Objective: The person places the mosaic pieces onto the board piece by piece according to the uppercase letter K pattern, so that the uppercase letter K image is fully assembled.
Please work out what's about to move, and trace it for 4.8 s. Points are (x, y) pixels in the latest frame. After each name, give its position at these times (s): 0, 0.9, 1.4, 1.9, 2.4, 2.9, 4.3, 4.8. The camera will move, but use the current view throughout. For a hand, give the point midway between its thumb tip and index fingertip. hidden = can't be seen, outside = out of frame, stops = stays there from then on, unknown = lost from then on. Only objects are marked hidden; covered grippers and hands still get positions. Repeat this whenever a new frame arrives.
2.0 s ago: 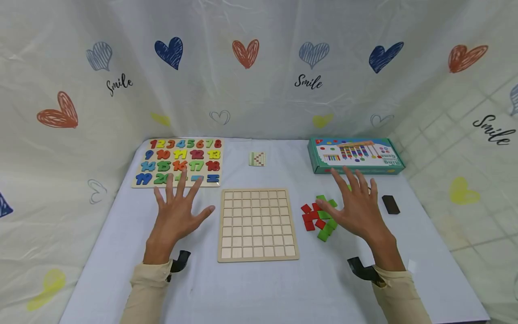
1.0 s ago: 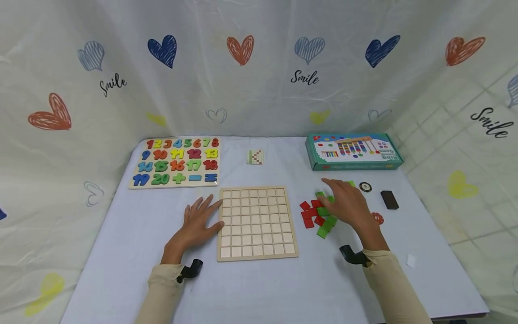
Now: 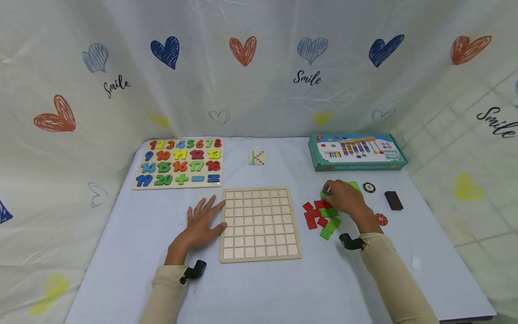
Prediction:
green square mosaic tile: (324, 195) (325, 196) (317, 193) (262, 190) (238, 196) stops
right hand: (330, 198) (332, 196) (323, 192) (269, 190) (244, 194) (243, 193) (326, 191) (349, 205)

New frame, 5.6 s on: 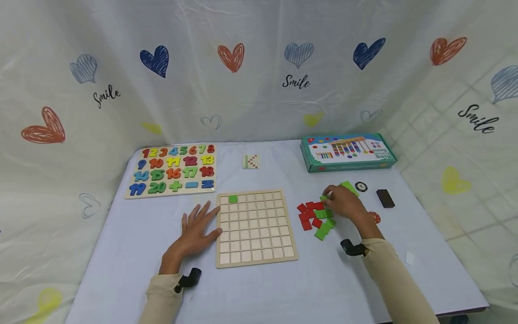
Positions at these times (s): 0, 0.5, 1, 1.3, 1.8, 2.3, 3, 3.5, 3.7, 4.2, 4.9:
green square mosaic tile: (325, 199) (326, 201) (311, 189) (272, 189) (239, 201) (233, 207) stops
right hand: (331, 200) (334, 202) (315, 190) (276, 189) (243, 201) (237, 207) (240, 204) (262, 201) (280, 200) (334, 211) (335, 214)

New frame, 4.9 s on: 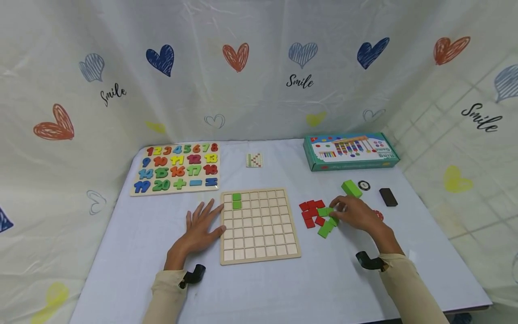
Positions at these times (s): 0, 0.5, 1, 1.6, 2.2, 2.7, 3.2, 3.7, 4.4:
green square mosaic tile: (329, 212) (328, 206) (284, 201) (238, 210) (237, 213) stops
right hand: (338, 212) (334, 206) (290, 199) (244, 210) (243, 212) (244, 213) (264, 204) (319, 208) (328, 215)

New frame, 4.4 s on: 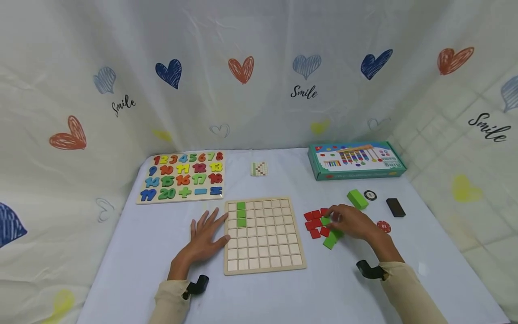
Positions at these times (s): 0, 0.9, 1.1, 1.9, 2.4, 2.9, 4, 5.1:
green square mosaic tile: (325, 221) (302, 212) (285, 217) (241, 232) stops
green square mosaic tile: (338, 232) (338, 232) (338, 232) (338, 232) (338, 232) hidden (338, 230) (272, 226)
right hand: (333, 224) (310, 213) (292, 217) (247, 231) (249, 226) (300, 219) (346, 233) (279, 227)

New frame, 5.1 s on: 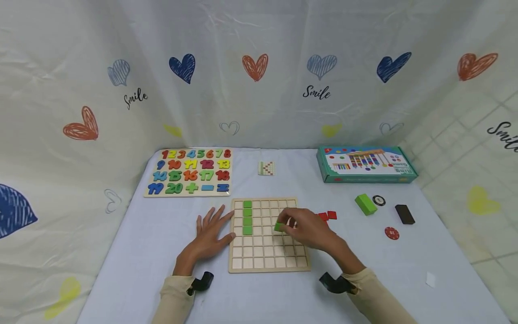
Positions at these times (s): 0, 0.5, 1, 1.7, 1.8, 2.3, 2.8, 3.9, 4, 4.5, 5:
green square mosaic tile: (279, 227) (247, 239) stops
green square mosaic tile: (339, 241) (339, 241) (339, 241) (339, 241) (339, 241) (338, 241) (338, 241) (273, 235) (262, 240) (248, 251) (247, 251)
right hand: (287, 228) (254, 238) (254, 241) (259, 238) (263, 237) (315, 228) (347, 240) (280, 237) (270, 241) (254, 251) (256, 250)

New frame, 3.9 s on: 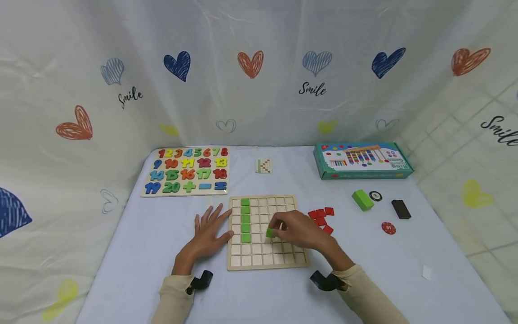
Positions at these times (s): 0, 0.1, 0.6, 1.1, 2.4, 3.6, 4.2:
green square mosaic tile: (271, 232) (260, 238) (247, 248) stops
green square mosaic tile: (331, 243) (331, 243) (331, 243) (331, 243) (330, 243) (273, 239) (245, 261)
right hand: (278, 234) (268, 238) (252, 248) (254, 248) (338, 246) (282, 240) (254, 261)

